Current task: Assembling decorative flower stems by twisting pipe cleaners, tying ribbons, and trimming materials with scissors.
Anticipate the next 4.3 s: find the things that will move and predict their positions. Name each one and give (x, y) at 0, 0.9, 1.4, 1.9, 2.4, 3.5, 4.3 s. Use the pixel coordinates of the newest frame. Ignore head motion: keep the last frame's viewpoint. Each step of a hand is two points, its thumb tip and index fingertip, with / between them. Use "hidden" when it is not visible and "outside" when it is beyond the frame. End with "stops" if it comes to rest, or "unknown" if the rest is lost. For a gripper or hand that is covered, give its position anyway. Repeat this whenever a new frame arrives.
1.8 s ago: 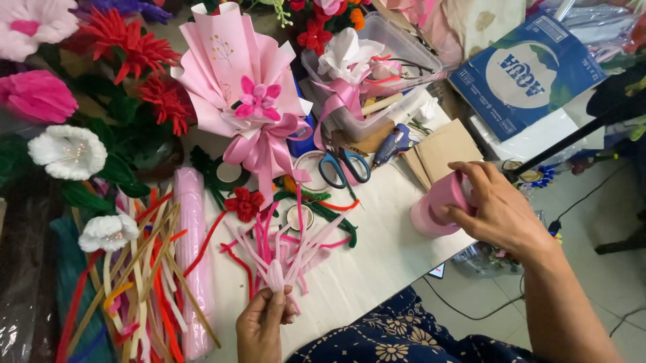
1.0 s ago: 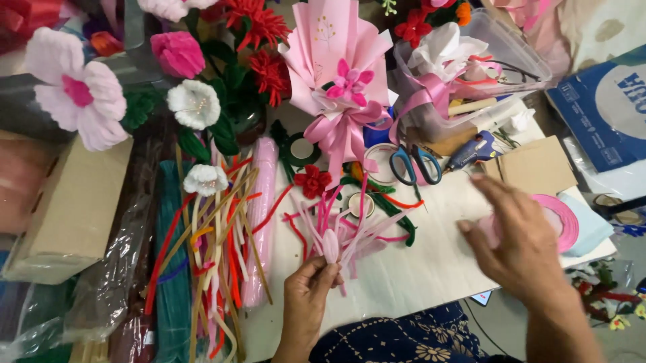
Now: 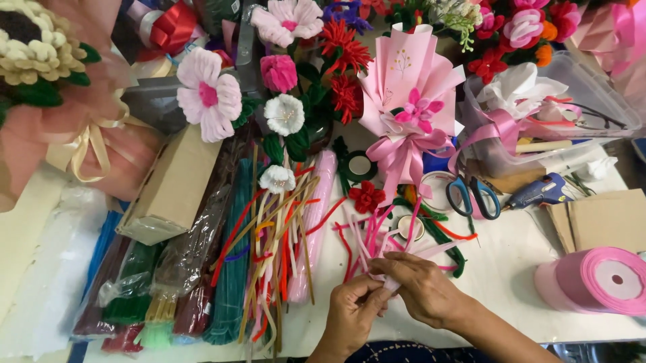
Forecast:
light pink pipe cleaner petal: (390, 285) (351, 243) (346, 210) (339, 206) (353, 211) hidden (409, 265)
left hand: (390, 289)/(391, 293) (351, 256)/(355, 253) (345, 222)/(347, 220) (340, 218)/(341, 213) (354, 224)/(352, 216) (374, 246)/(369, 233) (399, 277)/(392, 257)
right hand: (389, 279)/(374, 263) (413, 263)/(405, 236) (419, 267)/(409, 245) (419, 272)/(406, 252) (410, 262)/(397, 239) (416, 236)/(404, 212) (425, 257)/(411, 258)

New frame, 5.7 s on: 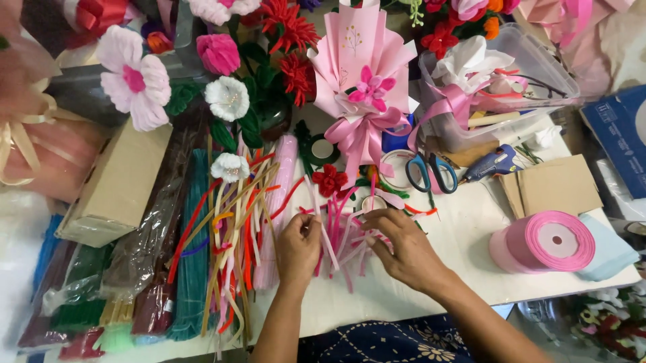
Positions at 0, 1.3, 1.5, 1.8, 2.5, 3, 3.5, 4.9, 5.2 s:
light pink pipe cleaners twisted together: (320, 222) (335, 200) (338, 168) (342, 138) (331, 132) (320, 127) (355, 139) (384, 129) (387, 131)
left hand: (318, 219)/(319, 223) (342, 208)/(344, 206) (341, 173)/(345, 176) (341, 139)/(352, 146) (331, 129)/(348, 132) (320, 128)/(340, 130) (351, 147)/(349, 166) (361, 140)/(363, 166) (376, 149)/(385, 163)
right hand: (366, 237)/(361, 229) (356, 202)/(357, 201) (360, 172)/(360, 174) (365, 147)/(352, 126) (368, 131)/(337, 133) (360, 137)/(337, 146) (369, 114)/(365, 116) (406, 100)/(402, 101) (403, 102)/(398, 105)

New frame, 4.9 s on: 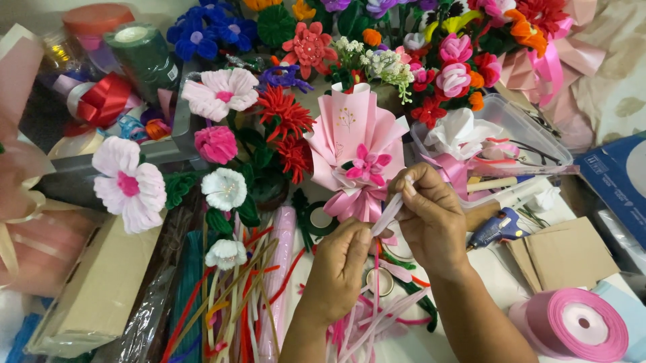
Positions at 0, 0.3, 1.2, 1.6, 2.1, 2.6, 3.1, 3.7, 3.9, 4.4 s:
light pink pipe cleaners twisted together: (387, 216) (391, 219) (368, 225) (363, 221) (365, 219) (355, 219) (355, 221) (354, 217) (359, 208) (360, 222)
left hand: (364, 230)/(368, 255) (381, 240)/(391, 251) (348, 223)/(350, 222) (342, 223)/(348, 218) (350, 229)/(352, 221) (356, 233)/(355, 232) (357, 232)/(352, 232) (348, 225)/(348, 226) (347, 218)/(351, 225) (347, 227)/(355, 224)
right hand: (406, 186)/(403, 187) (404, 190)/(399, 192) (360, 231)/(345, 219) (365, 226)/(342, 212) (368, 217)/(351, 216) (369, 217)/(364, 225) (367, 220)/(365, 225) (367, 209)/(369, 220) (369, 214)/(377, 225) (367, 220)/(372, 225)

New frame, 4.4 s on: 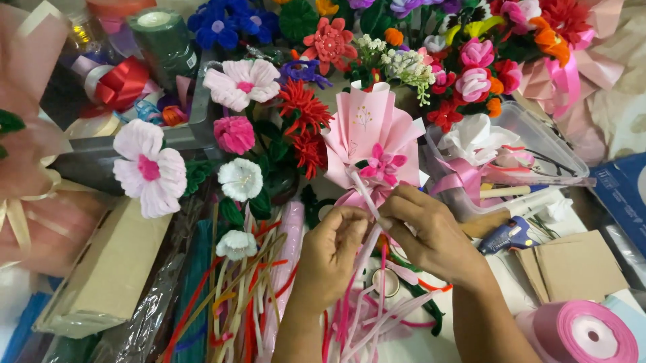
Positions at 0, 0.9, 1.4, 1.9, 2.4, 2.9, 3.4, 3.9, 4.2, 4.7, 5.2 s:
light pink pipe cleaners twisted together: (376, 220) (369, 200) (370, 229) (367, 235) (362, 218) (354, 215) (352, 229) (349, 220) (344, 215) (350, 221) (341, 212)
left hand: (362, 224)/(370, 221) (370, 218)/(377, 202) (364, 229)/(366, 220) (370, 230)/(367, 234) (359, 213)/(360, 212) (348, 210)/(347, 199) (344, 218)/(350, 213) (343, 212)/(348, 214) (337, 211)/(345, 196) (341, 210)/(340, 214) (336, 207)/(340, 201)
right hand: (382, 218)/(387, 224) (391, 221)/(386, 222) (380, 222)/(386, 225) (377, 221)/(381, 226) (374, 221)/(382, 238) (359, 225)/(372, 239) (353, 234)/(362, 254) (351, 225)/(378, 243) (348, 227)/(373, 245) (366, 224)/(368, 237) (348, 228)/(359, 245)

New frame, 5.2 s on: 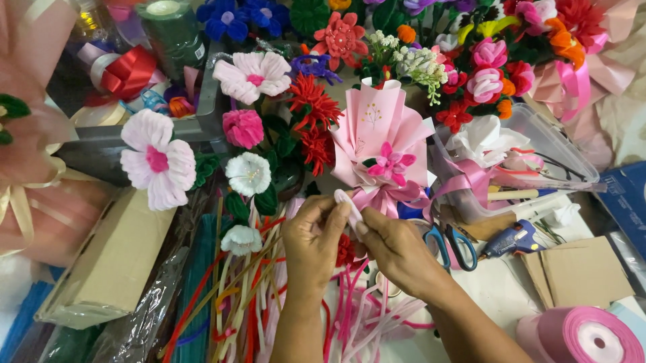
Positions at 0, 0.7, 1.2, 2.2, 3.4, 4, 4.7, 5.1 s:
light pink pipe cleaners twisted together: (349, 210) (381, 238) (382, 234) (375, 255) (395, 268) (365, 202) (365, 205) (357, 213)
left hand: (345, 205)/(348, 199) (385, 249)/(388, 250) (377, 243)/(361, 266) (377, 253)/(374, 266) (389, 276)/(395, 272) (368, 219)/(376, 210) (373, 221)/(379, 226) (373, 228)/(375, 219)
right hand: (356, 226)/(366, 244) (387, 238)/(398, 242) (386, 236)/(372, 224) (387, 258)/(367, 250) (404, 256)/(426, 270) (379, 228)/(355, 223) (381, 221)/(371, 230) (379, 228)/(380, 240)

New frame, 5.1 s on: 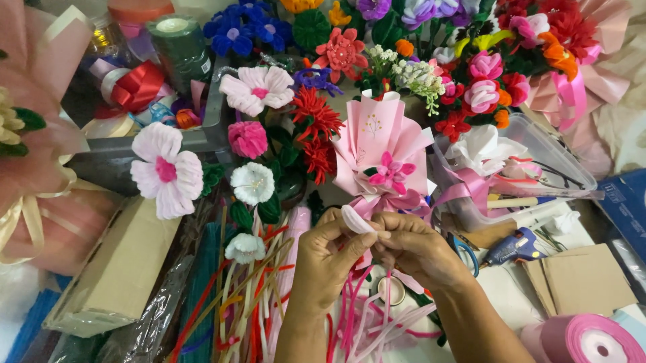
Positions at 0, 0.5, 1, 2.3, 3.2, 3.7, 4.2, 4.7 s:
light pink pipe cleaners twisted together: (358, 221) (337, 212) (343, 215) (350, 221) (346, 221) (371, 232) (380, 249) (389, 246)
left hand: (374, 235)/(376, 227) (351, 219)/(351, 208) (359, 219)/(358, 216) (366, 227)/(364, 225) (363, 232)/(368, 225) (376, 246)/(384, 240) (382, 253)/(376, 270) (383, 256)/(380, 270)
right hand: (380, 235)/(381, 247) (383, 221)/(379, 225) (379, 225)/(388, 235) (382, 229)/(382, 238) (369, 235)/(376, 250) (394, 220)/(375, 221) (388, 240)/(364, 227) (407, 236)/(375, 217)

